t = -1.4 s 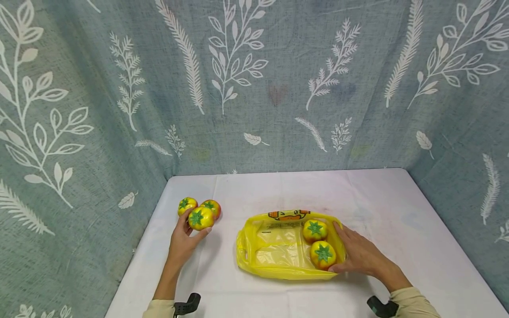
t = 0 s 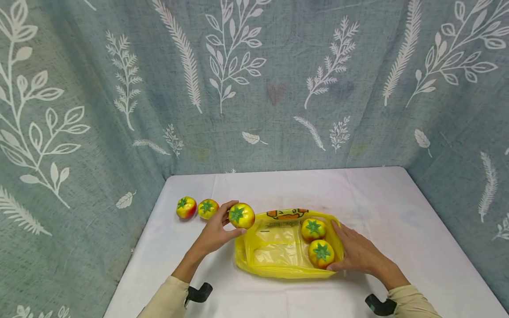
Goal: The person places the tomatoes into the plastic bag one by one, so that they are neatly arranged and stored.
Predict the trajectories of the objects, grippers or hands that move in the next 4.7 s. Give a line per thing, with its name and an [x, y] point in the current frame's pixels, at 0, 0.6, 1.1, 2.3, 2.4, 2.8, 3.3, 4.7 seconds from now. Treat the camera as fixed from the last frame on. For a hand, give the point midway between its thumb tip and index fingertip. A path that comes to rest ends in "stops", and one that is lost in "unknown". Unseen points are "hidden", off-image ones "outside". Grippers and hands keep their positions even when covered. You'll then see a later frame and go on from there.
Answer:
yellow-red tomato: [241, 216] [257, 224] [267, 230] [290, 246] [292, 248] [296, 252] stops
left hand: [232, 215] [250, 223] [259, 228] [282, 244] [283, 245] [288, 250] [289, 253] [287, 246]

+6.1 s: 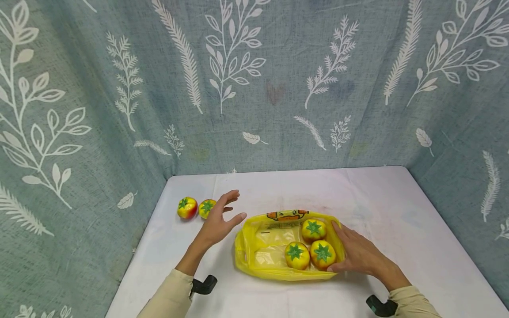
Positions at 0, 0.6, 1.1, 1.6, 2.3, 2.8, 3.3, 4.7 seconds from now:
left hand: [233, 203] [199, 202] [192, 211] [193, 214] [196, 210] [196, 208] [198, 206] [207, 200]

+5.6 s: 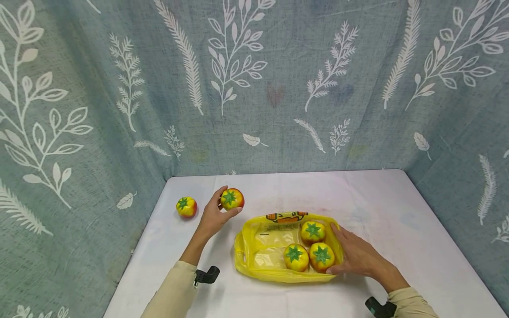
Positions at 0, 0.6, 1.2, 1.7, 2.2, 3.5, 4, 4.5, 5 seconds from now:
yellow-red tomato: [232, 200] [249, 205] [264, 215] [276, 227] [280, 235] [282, 234] [290, 228] stops
left hand: [225, 196] [243, 203] [259, 213] [270, 225] [275, 236] [278, 232] [285, 226] stops

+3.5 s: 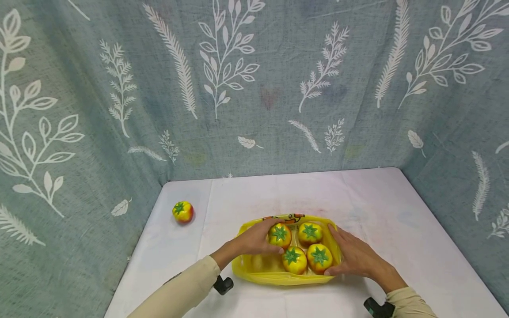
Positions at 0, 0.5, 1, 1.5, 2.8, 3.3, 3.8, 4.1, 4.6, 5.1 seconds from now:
yellow-red tomato: [279, 236] [286, 230] [291, 229] [289, 231] [289, 233] [286, 234] stops
left hand: [275, 235] [282, 228] [285, 226] [283, 228] [284, 227] [281, 226] [275, 223] [261, 213] [222, 193] [183, 190]

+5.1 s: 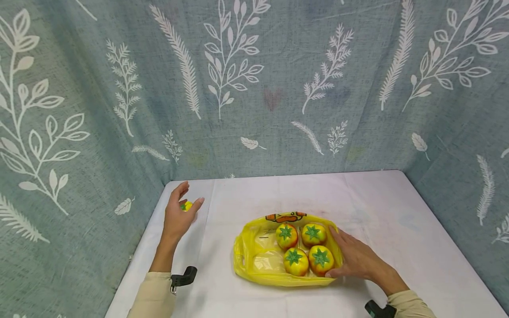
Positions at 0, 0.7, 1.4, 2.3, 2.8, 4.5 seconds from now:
yellow-red tomato: [185, 210] [185, 210] [185, 210] [185, 210] [187, 210] [214, 195]
left hand: [186, 190] [161, 196] [161, 206] [168, 209] [176, 209] [206, 192]

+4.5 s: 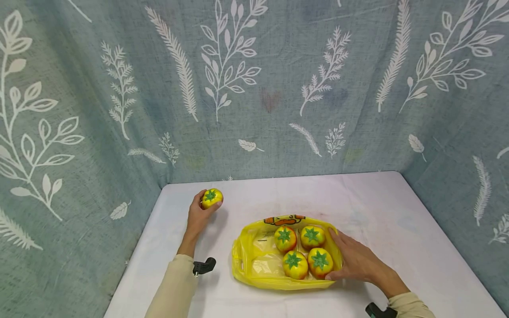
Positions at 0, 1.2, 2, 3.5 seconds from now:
yellow-red tomato: [212, 199] [242, 201] [259, 218] [264, 246]
left hand: [204, 195] [235, 199] [252, 216] [258, 245]

